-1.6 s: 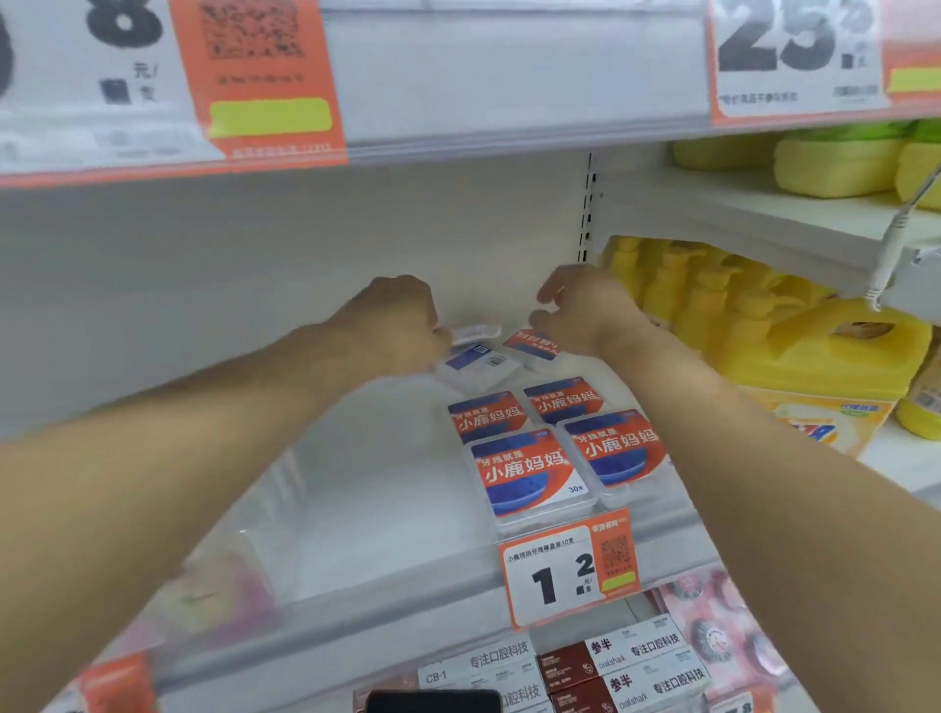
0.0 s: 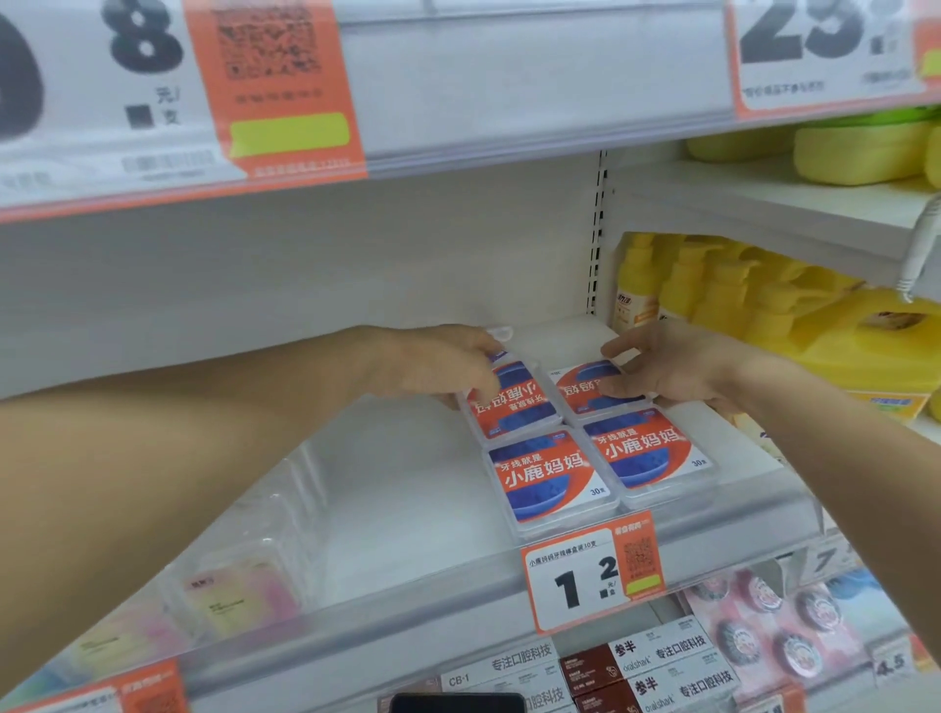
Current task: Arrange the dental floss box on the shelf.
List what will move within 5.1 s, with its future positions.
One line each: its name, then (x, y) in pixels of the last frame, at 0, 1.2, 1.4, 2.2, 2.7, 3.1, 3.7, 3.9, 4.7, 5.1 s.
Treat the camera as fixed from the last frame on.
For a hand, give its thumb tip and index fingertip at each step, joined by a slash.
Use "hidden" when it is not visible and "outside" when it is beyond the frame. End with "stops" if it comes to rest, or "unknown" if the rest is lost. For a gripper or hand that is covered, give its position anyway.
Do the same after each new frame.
dental floss box with red and blue label: (507, 397) (462, 345) (471, 351) (502, 408) (512, 408) (505, 400) stops
dental floss box with red and blue label: (594, 387) (576, 375) (575, 386) (583, 388) stops
dental floss box with red and blue label: (500, 363) (500, 363) (500, 363) (500, 363) (500, 363) (500, 363) (478, 357) (473, 343) (543, 463) (552, 468)
dental floss box with red and blue label: (497, 334) (497, 334) (497, 334) (497, 334) (497, 334) (497, 334) (492, 284) (532, 278) (662, 407) (772, 364)
left hand: (495, 402)/(502, 368) (471, 355)/(447, 338) (486, 354)/(452, 334) (512, 395)/(496, 387) (514, 396)/(497, 389) (455, 336)/(445, 335) (495, 369)/(464, 348) (482, 369)/(456, 347) (553, 513)/(539, 449) (584, 534)/(544, 450)
right hand: (594, 385)/(597, 354) (579, 388)/(558, 345) (581, 384)/(544, 349) (571, 383)/(564, 364) (574, 395)/(584, 356) (551, 332)/(567, 287) (506, 292)/(521, 276) (566, 303)/(581, 273) (639, 446)/(669, 414) (792, 364)/(830, 313)

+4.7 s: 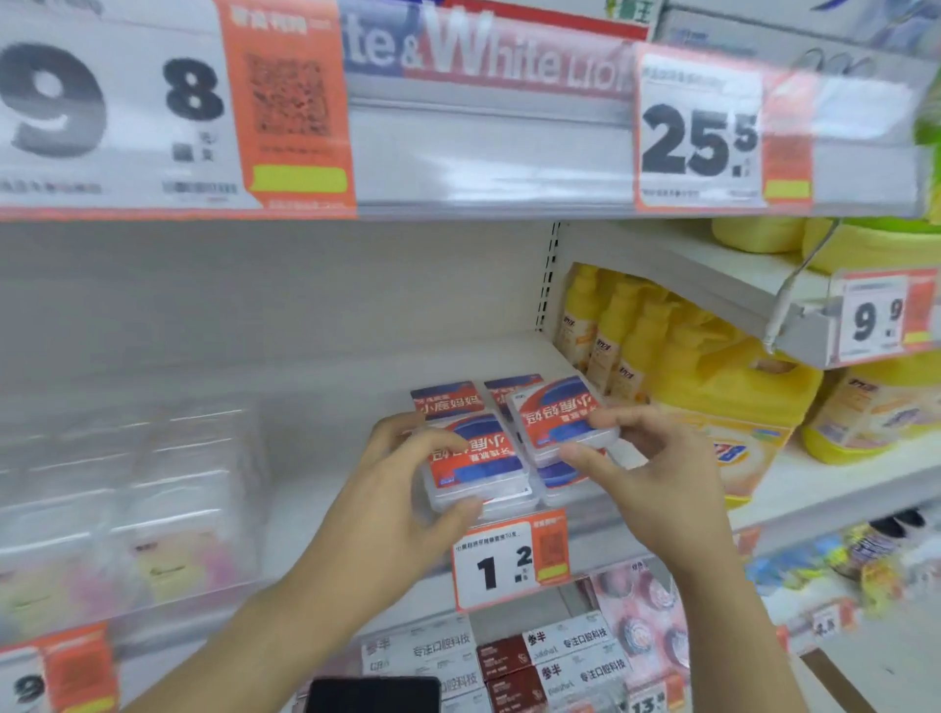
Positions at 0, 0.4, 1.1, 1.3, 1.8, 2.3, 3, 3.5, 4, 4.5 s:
dental floss box with red and blue label: (470, 453) (477, 458) (480, 445) (476, 449) (483, 465) (491, 463) (483, 451) (491, 452) (494, 453) (508, 461)
dental floss box with red and blue label: (560, 416) (636, 391) (576, 440) (586, 439) (569, 453) (573, 450) (558, 430) (571, 433) (577, 436) (593, 446)
left hand: (481, 505)/(475, 448) (505, 523)/(479, 449) (521, 492)/(474, 435) (506, 500)/(475, 426) (506, 518)/(488, 451) (513, 505)/(486, 441) (471, 415)/(455, 394) (475, 420)/(455, 397) (466, 414)/(463, 395) (516, 497)/(462, 414)
right hand: (561, 452)/(588, 427) (684, 394)/(716, 356) (542, 444)/(601, 368) (574, 435)/(625, 407) (560, 504)/(576, 417) (549, 507)/(574, 414) (571, 385)/(547, 387) (567, 386)/(547, 402) (575, 380)/(551, 399) (573, 492)/(578, 411)

